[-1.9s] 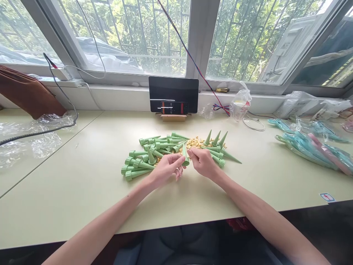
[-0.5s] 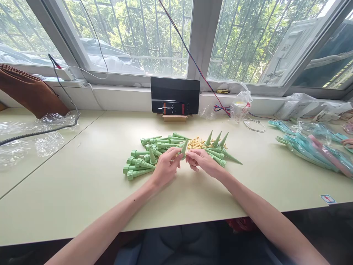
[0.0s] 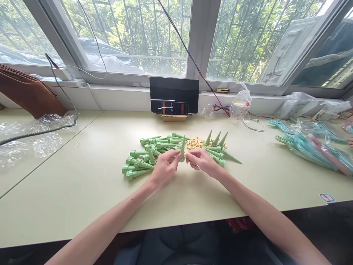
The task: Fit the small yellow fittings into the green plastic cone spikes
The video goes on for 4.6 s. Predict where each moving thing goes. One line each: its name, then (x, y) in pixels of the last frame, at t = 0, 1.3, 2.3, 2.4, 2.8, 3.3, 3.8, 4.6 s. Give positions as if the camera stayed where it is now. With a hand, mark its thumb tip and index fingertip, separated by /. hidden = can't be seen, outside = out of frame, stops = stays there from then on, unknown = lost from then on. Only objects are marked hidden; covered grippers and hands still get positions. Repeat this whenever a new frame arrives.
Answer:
left hand: (184, 155)/(186, 158) (184, 153)/(185, 158) (187, 163)/(191, 160) (187, 164)/(188, 163) (186, 165)/(184, 166) (185, 164)/(183, 166) (187, 164)/(187, 162) (183, 159)/(185, 156)
right hand: (185, 154)/(189, 164) (185, 157)/(194, 163) (184, 161)/(192, 167) (184, 162)/(191, 167) (184, 164)/(190, 169) (185, 164)/(190, 168) (184, 163)/(192, 167) (187, 158)/(189, 163)

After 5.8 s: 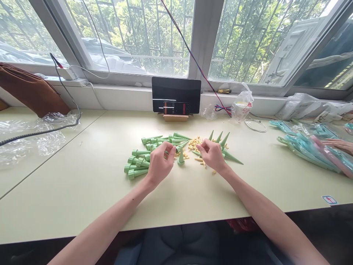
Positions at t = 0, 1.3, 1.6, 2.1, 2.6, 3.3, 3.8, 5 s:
small yellow fitting: hidden hidden hidden hidden hidden hidden (191, 146) (183, 153)
left hand: (176, 148)/(174, 152) (176, 150)/(176, 148) (176, 150)/(176, 149) (176, 150)/(176, 149) (177, 150)/(177, 149) (177, 150)/(177, 149) (176, 149)/(176, 149) (181, 153)/(178, 162)
right hand: (197, 145)/(202, 151) (194, 155)/(185, 154) (194, 157)/(184, 156) (193, 155)/(187, 157) (192, 156)/(187, 157) (194, 156)/(190, 157) (194, 150)/(190, 148) (189, 157)/(184, 155)

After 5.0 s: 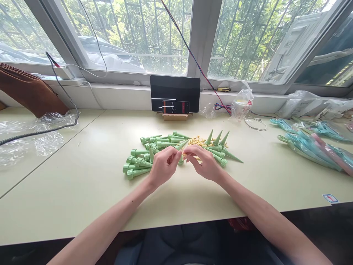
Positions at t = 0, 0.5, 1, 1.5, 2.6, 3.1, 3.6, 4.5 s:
small yellow fitting: (183, 152) (183, 153) (182, 153) (182, 153) (193, 145) stops
left hand: (181, 152)/(177, 162) (181, 153)/(177, 161) (181, 153)/(179, 161) (182, 154)/(181, 160) (177, 149)/(173, 158) (177, 147)/(177, 147) (183, 157)/(181, 155) (181, 152)/(177, 157)
right hand: (189, 157)/(183, 155) (188, 158)/(183, 155) (188, 157)/(184, 156) (188, 157)/(184, 156) (195, 145)/(192, 147) (195, 143)/(195, 142) stops

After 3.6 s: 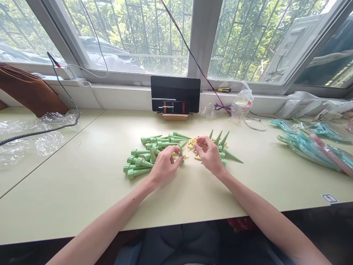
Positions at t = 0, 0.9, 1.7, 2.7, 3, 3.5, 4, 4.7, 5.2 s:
small yellow fitting: (195, 145) (194, 143) (188, 149) (187, 151) (187, 151) (186, 153) stops
left hand: (183, 157)/(181, 155) (181, 152)/(177, 157) (179, 151)/(177, 155) (180, 151)/(177, 155) (180, 150)/(177, 154) (181, 150)/(175, 155) (181, 149)/(176, 155) (185, 153)/(184, 152) (187, 158)/(185, 151)
right hand: (194, 145)/(196, 143) (195, 144)/(195, 144) (189, 150)/(190, 152) (188, 151)/(188, 153) (187, 152)/(187, 153) (186, 155)/(186, 155) stops

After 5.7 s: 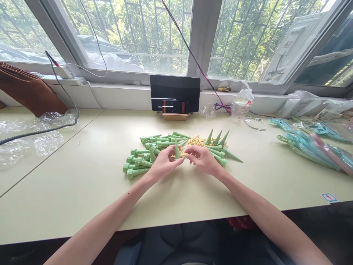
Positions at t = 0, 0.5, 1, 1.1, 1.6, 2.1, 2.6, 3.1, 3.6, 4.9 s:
right hand: (184, 155)/(185, 156) (185, 155)/(185, 158) (185, 156)/(186, 160) (185, 156)/(187, 161) (186, 154)/(193, 163) (185, 154)/(191, 161) (184, 158)/(189, 162) (185, 156)/(191, 163) (185, 154)/(190, 161) (185, 155)/(191, 164)

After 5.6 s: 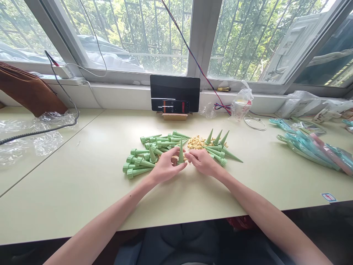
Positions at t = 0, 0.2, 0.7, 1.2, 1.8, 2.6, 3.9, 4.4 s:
right hand: (185, 154)/(194, 163) (186, 153)/(193, 164) (184, 157)/(191, 161) (186, 154)/(194, 163) (184, 157)/(194, 165) (184, 159)/(197, 164) (183, 160)/(191, 167) (183, 163)/(194, 169)

